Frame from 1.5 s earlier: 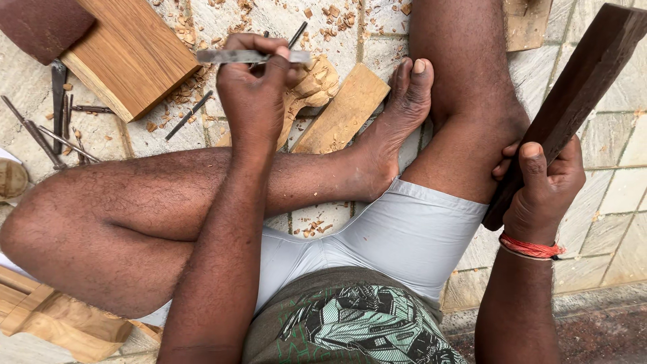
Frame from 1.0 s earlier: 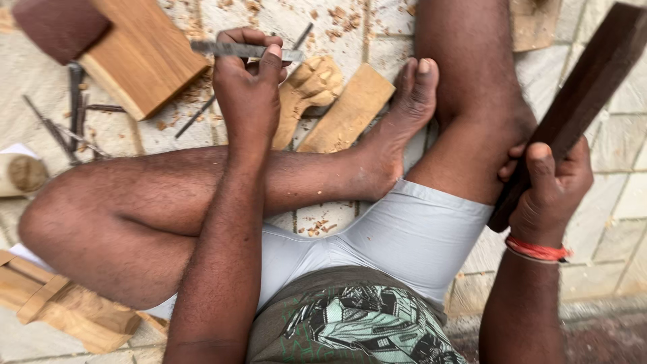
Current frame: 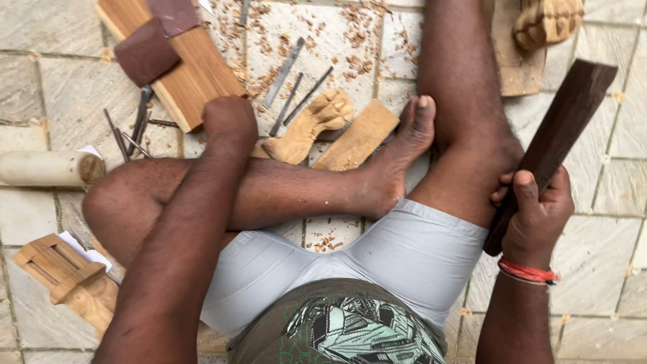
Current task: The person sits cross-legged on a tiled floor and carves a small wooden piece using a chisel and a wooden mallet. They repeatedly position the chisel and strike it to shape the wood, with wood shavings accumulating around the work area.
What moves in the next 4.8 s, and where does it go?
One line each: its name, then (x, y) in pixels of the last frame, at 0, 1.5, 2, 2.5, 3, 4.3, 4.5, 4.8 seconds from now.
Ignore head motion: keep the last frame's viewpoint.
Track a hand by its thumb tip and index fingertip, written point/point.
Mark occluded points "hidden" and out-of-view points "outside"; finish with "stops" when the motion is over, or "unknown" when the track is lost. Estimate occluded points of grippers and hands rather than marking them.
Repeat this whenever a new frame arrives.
dark wooden mallet: (551, 147) (447, 109) (269, 116) (294, 119) (271, 122) (306, 113) (298, 115) (304, 126)
left hand: (245, 115)/(237, 116) (315, 113)/(311, 120) (319, 117)/(322, 119) (324, 116)/(316, 112) (326, 120)/(321, 115) (332, 115)/(317, 105) (322, 119)/(315, 114) (329, 123)/(322, 117)
right hand: (524, 170)/(526, 171) (433, 171)/(471, 121) (313, 105)/(279, 84) (331, 107)/(295, 87) (335, 106)/(281, 93) (341, 102)/(303, 84) (341, 109)/(312, 85) (353, 117)/(316, 90)

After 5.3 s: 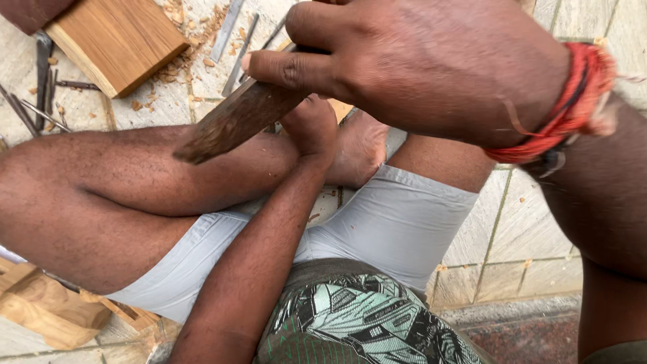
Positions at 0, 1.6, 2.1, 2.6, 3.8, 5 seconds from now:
dark wooden mallet: (258, 106) hidden (235, 56) (247, 45) (525, 108) (512, 120)
thin dark metal chisel: (241, 55) (241, 55) (241, 55) (241, 55) (241, 55) (227, 6)
left hand: (306, 76)/(287, 63) (288, 77)/(283, 70) (283, 67)/(279, 58) (279, 62)/(278, 59) (303, 111)/(255, 90) (248, 61)/(224, 58)

